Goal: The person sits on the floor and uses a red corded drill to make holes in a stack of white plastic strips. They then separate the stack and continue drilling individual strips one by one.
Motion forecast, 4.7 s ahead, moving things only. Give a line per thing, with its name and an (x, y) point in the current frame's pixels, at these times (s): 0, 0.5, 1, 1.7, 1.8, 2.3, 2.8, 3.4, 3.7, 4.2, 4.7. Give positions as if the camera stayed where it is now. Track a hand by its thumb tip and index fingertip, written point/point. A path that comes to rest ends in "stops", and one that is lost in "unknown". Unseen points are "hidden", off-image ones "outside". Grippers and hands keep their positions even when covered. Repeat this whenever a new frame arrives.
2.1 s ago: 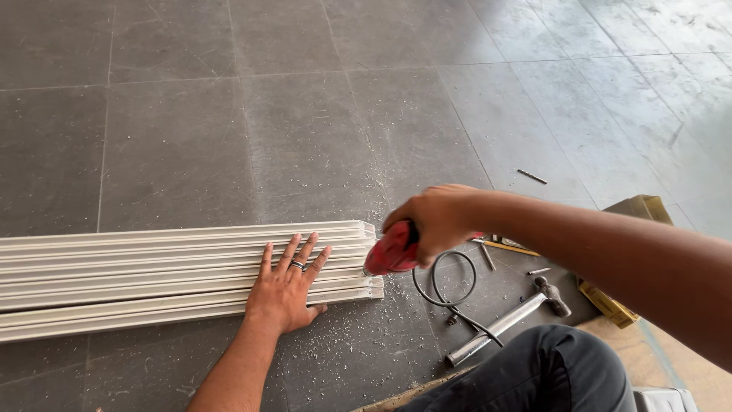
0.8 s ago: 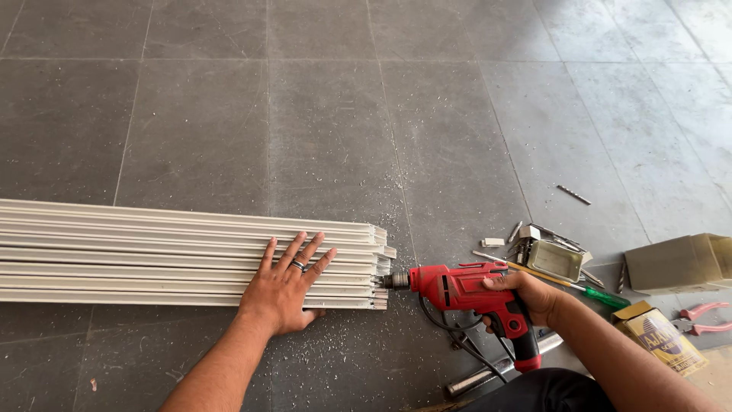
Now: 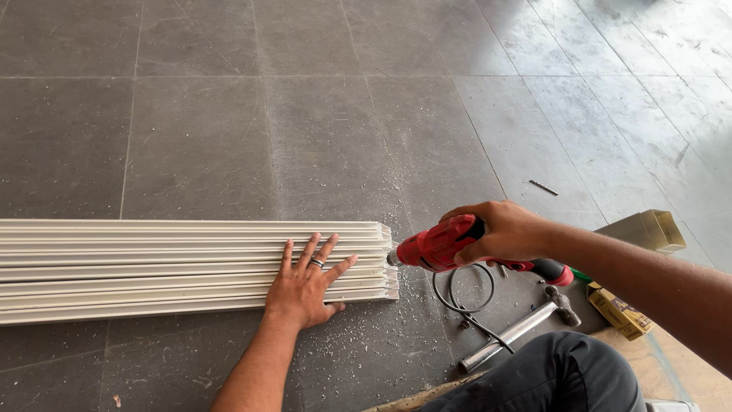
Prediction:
red corded drill: (452, 245) (420, 240) (411, 242) (397, 250) (402, 243) (460, 245) (472, 247) (482, 259) (489, 240) (448, 234) (439, 228)
left hand: (344, 310)/(355, 258) (340, 310)/(353, 258) (338, 310)/(351, 259) (343, 308)/(354, 257) (344, 309)/(354, 257) (348, 305)/(358, 254) (351, 307)/(358, 255) (349, 306)/(358, 252) (349, 303)/(347, 243) (345, 307)/(345, 246) unknown
right hand: (460, 262)/(444, 223) (427, 255)/(417, 226) (422, 269)/(406, 230) (432, 269)/(401, 244) (432, 264)/(401, 238) (457, 267)/(429, 230) (484, 259)/(461, 235) (493, 255)/(477, 253) (504, 255)/(482, 227) (454, 254)/(440, 214) (445, 247)/(430, 209)

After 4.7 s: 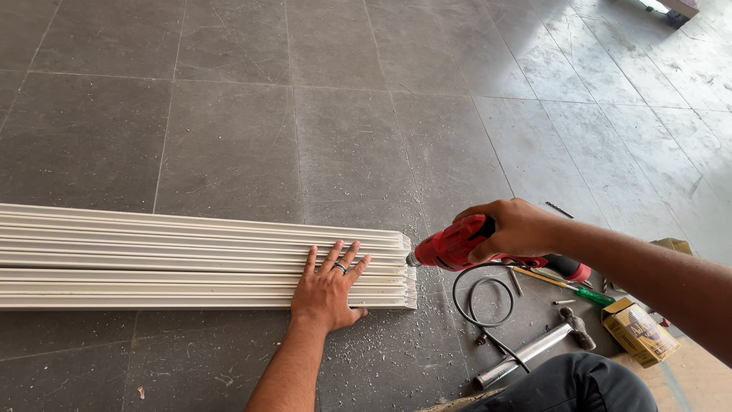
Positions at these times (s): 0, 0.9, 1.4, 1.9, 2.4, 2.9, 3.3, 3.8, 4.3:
red corded drill: (467, 244) (455, 239) (453, 240) (433, 240) (492, 253) (494, 278) (519, 255) (494, 241) (472, 233)
right hand: (473, 262)/(458, 225) (454, 252)/(449, 232) (451, 256)/(446, 234) (455, 264)/(429, 235) (500, 262)/(483, 244) (506, 275)/(489, 279) (537, 267)/(518, 243) (501, 256)/(484, 225) (479, 248)/(465, 215)

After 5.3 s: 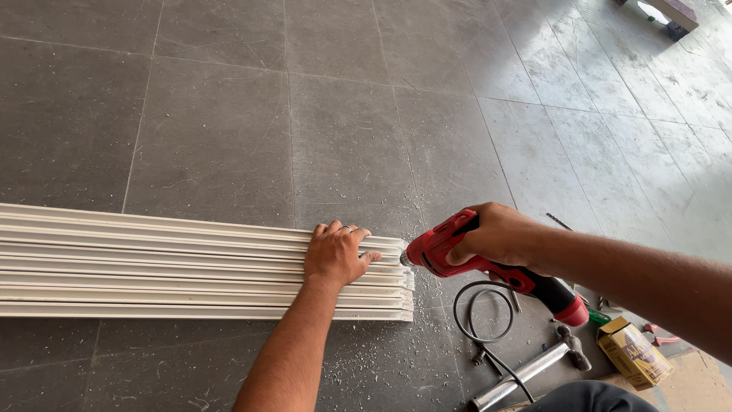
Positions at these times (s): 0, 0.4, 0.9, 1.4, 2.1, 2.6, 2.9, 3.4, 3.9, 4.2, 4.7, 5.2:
red corded drill: (460, 250) (444, 246) (438, 245) (488, 263) (509, 263) (482, 244) (470, 239) (465, 239) (476, 255) (462, 256) (447, 241) (432, 244)
right hand: (454, 264)/(456, 241) (445, 269)/(438, 236) (460, 276)/(434, 239) (505, 270)/(483, 254) (522, 275)/(508, 256) (486, 264)/(475, 221) (473, 259)/(466, 217) (472, 254)/(463, 216) (458, 253)/(468, 250) (447, 270)/(453, 249) (435, 257)/(443, 240) (433, 267)/(429, 235)

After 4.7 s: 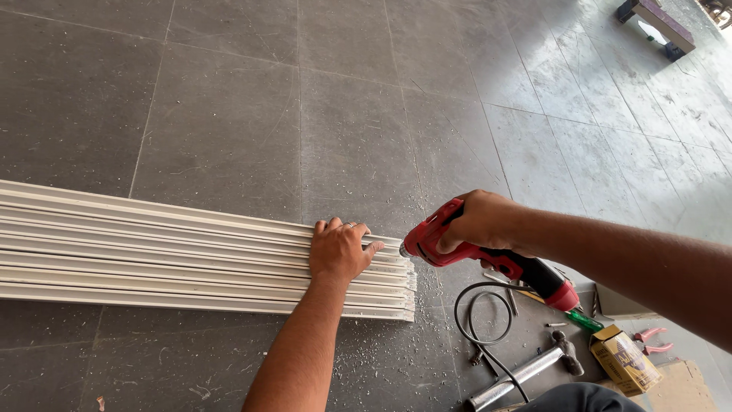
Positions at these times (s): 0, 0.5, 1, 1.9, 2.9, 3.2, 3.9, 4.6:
red corded drill: (455, 238) (440, 240) (436, 241) (431, 235) (477, 245) (483, 261) (497, 270) (490, 246)
right hand: (443, 252)/(450, 237) (441, 262)/(437, 232) (458, 264)/(440, 239) (459, 259)/(429, 244) (501, 265)/(465, 228) (503, 271)/(474, 253) (512, 280)/(493, 261) (492, 260)/(482, 227)

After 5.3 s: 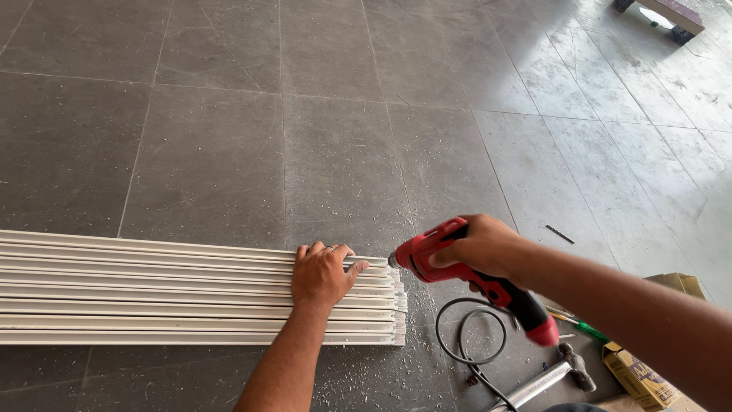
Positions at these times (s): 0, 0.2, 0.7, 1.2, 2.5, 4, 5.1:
red corded drill: (452, 256) (437, 250) (415, 245) (463, 244) (464, 250) (438, 243) (414, 253)
right hand: (434, 263)/(440, 248) (426, 265)/(427, 242) (419, 268)/(414, 237) (469, 259)/(452, 224) (458, 265)/(449, 233) (435, 255)/(432, 236) (434, 275)/(418, 247)

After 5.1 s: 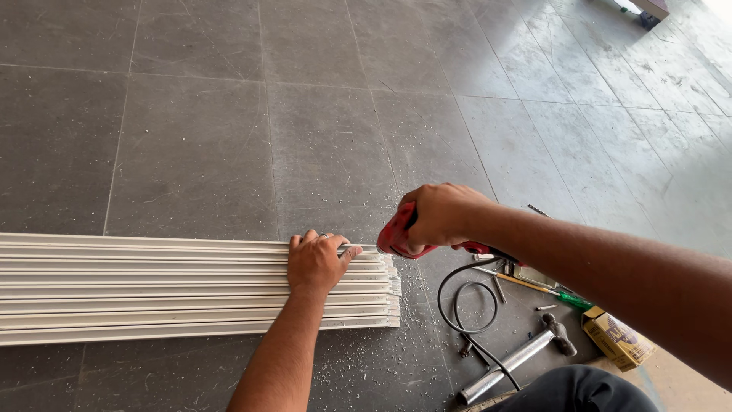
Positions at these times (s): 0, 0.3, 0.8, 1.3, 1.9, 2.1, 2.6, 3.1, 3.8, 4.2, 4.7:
red corded drill: (406, 232) (396, 231) (441, 232) (459, 259) (481, 286) (472, 269) (463, 258) (463, 258) hidden hidden hidden
stack of long white plastic strips: (199, 286) (199, 286) (199, 286) (199, 286) (199, 286) (199, 286) (161, 282) (170, 225) (191, 176) stops
left hand: (361, 253)/(343, 248) (361, 252)/(341, 250) (360, 253)/(340, 249) (356, 257)/(336, 251) (347, 245)/(324, 220) (301, 271)/(270, 240) (171, 291)/(129, 342) (176, 235)/(142, 259) (118, 211)/(90, 227) outside outside
right hand: (426, 252)/(410, 227) (426, 253)/(395, 224) (454, 244)/(425, 217) (471, 265)/(451, 251) (481, 277)/(493, 273) (439, 273)/(469, 251) (367, 324)/(368, 250) (285, 272)/(274, 206) (258, 249)/(258, 181) (173, 341)/(161, 283) outside

